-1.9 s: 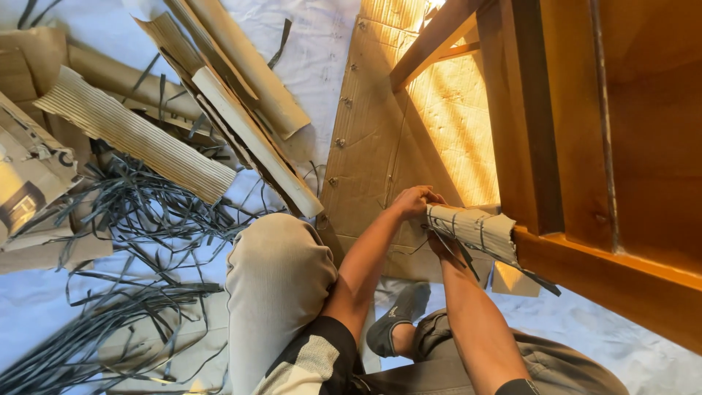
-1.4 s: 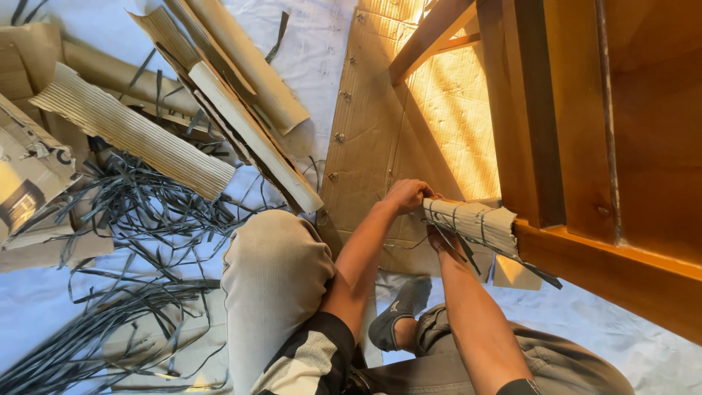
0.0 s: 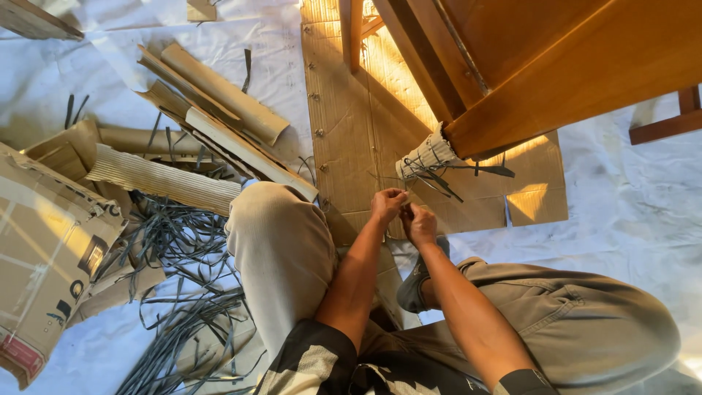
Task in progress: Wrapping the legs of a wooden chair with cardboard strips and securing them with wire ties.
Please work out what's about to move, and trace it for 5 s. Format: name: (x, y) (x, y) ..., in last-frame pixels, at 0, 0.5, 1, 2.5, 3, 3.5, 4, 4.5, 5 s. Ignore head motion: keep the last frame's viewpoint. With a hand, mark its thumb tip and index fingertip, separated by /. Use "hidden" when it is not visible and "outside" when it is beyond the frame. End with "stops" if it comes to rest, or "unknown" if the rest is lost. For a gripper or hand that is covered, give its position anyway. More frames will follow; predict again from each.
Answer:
left hand: (406, 195)/(404, 194) (403, 198)/(401, 197) (405, 200)/(401, 201) (397, 180)/(404, 190) (405, 194)/(406, 190) (400, 202)/(400, 199) (387, 191)/(387, 190) (386, 188)/(385, 189) (380, 186)/(380, 187)
right hand: (401, 211)/(404, 213) (405, 209)/(405, 205) (400, 195)/(405, 188) (409, 195)/(407, 200) (407, 199)/(409, 196) (408, 205)/(406, 200) (426, 192)/(430, 197) stops

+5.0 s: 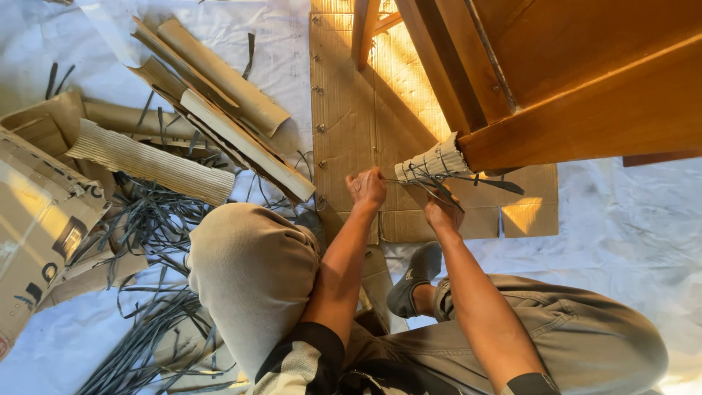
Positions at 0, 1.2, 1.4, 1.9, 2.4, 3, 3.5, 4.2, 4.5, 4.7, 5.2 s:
black tie strip: (408, 182) (411, 193) (412, 196) (410, 192) (412, 190) (412, 188) (409, 186) (410, 184) stops
left hand: (381, 182)/(381, 183) (403, 207)/(406, 204) (400, 208)/(405, 206) (398, 197)/(405, 187) (410, 191)/(410, 191) (410, 189)/(410, 194) (409, 195)/(406, 188) (402, 188)/(404, 186) stops
right hand: (430, 196)/(434, 198) (414, 198)/(416, 196) (414, 199)/(412, 194) (413, 199)/(411, 196) (414, 198)/(414, 195) (412, 193)/(415, 197) (412, 196)/(408, 192) (416, 190)/(420, 191) (414, 187)/(420, 186) (414, 188)/(418, 186) (424, 186)/(424, 185)

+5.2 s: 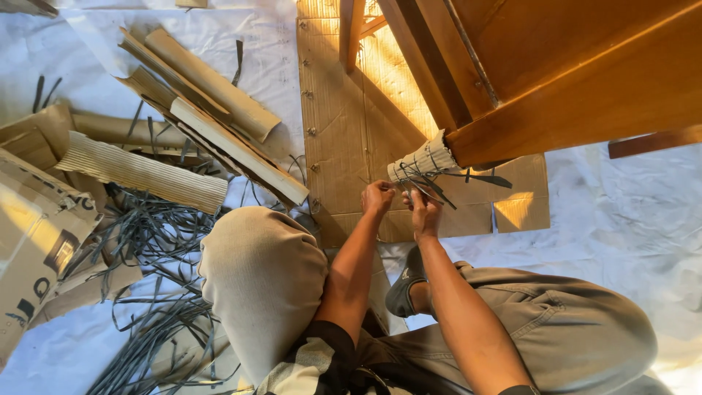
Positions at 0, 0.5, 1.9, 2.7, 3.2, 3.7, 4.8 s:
large flat cardboard sheet: (397, 127) (397, 127) (397, 127) (405, 131) (404, 133) (406, 136) (412, 146)
left hand: (392, 191)/(391, 187) (387, 194)/(386, 191) (350, 161)/(342, 157) (330, 193)/(307, 190) (318, 187)/(308, 189) (329, 184)/(330, 194) (332, 183)/(337, 195)
right hand: (412, 189)/(412, 188) (428, 193)/(426, 191) (519, 172)/(553, 164) (514, 165)/(550, 158) (511, 165)/(549, 157) (509, 165)/(547, 159) (525, 154)/(560, 149)

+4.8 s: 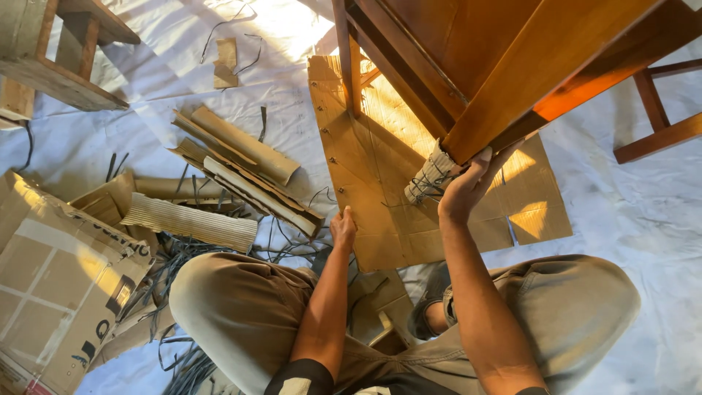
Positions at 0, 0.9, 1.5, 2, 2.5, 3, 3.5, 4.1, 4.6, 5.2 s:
wooden chair: (499, 64) (499, 64) (499, 64) (499, 64) (499, 64) (499, 64) (552, 87) (536, 66) (552, 80) (548, 82)
large flat cardboard sheet: (412, 165) (452, 182) (461, 194) stops
left hand: (347, 207)/(353, 218) (432, 237)/(430, 247) (390, 126)/(372, 119) (384, 53)/(389, 50) (391, 84)/(390, 96) (391, 107)/(388, 101) (416, 149)/(413, 146) (445, 172)/(438, 158) (447, 170)/(445, 159) (440, 157)/(452, 174)
right hand: (489, 144)/(522, 136) (601, 149)/(596, 140) (613, 157)/(610, 145) (614, 164)/(608, 150) (631, 154)/(609, 152) (616, 164)/(607, 145) (662, 156)/(653, 140) (696, 140)/(680, 108) (665, 157)/(666, 141) (628, 144)/(653, 130)

